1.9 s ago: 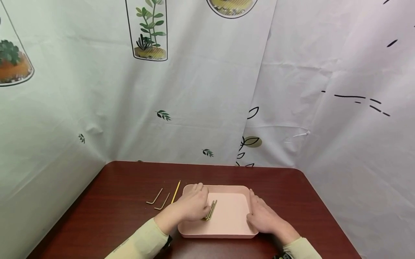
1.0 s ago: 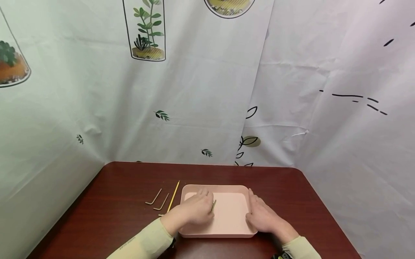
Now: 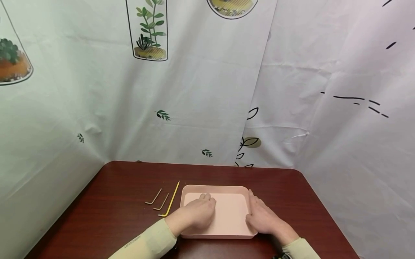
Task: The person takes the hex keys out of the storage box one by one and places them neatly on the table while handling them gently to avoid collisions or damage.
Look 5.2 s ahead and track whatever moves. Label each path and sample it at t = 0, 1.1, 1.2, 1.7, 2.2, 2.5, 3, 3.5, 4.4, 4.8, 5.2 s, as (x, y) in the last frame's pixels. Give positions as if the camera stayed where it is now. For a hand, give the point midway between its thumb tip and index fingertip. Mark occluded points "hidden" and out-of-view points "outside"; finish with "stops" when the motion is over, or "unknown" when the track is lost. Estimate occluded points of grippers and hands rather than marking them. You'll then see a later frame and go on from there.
metal hex key: hidden hidden hidden hidden hidden hidden (198, 201) (196, 196) (185, 192) (180, 191) (176, 188)
left hand: (207, 212) (204, 211) (204, 211) (202, 211) (199, 211) (197, 210) (197, 206) (190, 206) (178, 197) (171, 197) (167, 195)

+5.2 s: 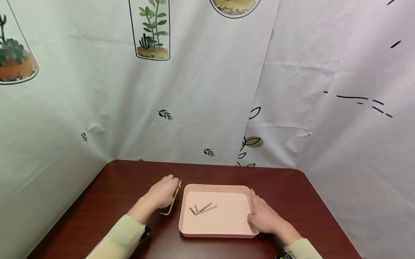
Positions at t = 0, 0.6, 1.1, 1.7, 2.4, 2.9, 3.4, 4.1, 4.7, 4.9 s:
metal hex key: (178, 187) (172, 186) (167, 185) (162, 185) (158, 186) (157, 186) (157, 186) (157, 185) hidden hidden
left hand: (169, 194) (163, 192) (158, 191) (154, 191) (149, 190) (150, 190) (150, 190) (149, 190) (155, 187) (157, 185)

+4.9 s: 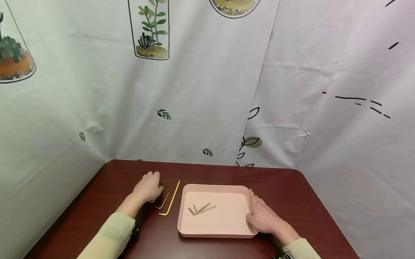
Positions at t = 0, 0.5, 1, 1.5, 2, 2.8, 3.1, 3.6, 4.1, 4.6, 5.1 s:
left hand: (156, 185) (164, 184) (174, 185) (179, 188) (185, 192) (192, 195) (193, 197) (197, 198) (199, 205) (201, 211) (200, 215)

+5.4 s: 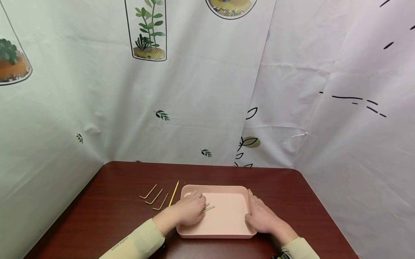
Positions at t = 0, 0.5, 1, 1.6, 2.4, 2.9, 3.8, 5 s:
metal hex key: (209, 209) (209, 205) (209, 205) (207, 207) (205, 206) (206, 203) (204, 198) (192, 188)
left hand: (200, 215) (199, 210) (199, 209) (198, 210) (195, 211) (196, 209) (195, 205) (183, 197)

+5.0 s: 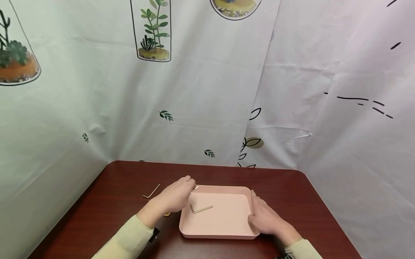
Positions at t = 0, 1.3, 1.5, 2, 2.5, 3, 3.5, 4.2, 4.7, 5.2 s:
metal hex key: (196, 188) (177, 182) (174, 182) (167, 180) (161, 180) (158, 180) stops
left hand: (186, 196) (169, 188) (166, 187) (161, 186) (155, 185) (152, 185) (147, 185) stops

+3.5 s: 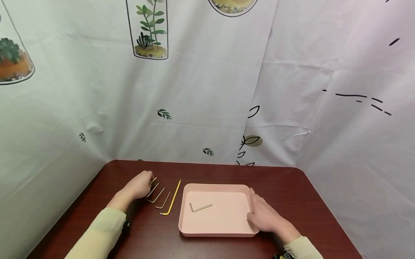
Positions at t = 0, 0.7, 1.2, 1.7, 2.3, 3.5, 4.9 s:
left hand: (146, 184) (146, 184) (146, 184) (146, 185) (150, 182) (168, 177) (186, 192)

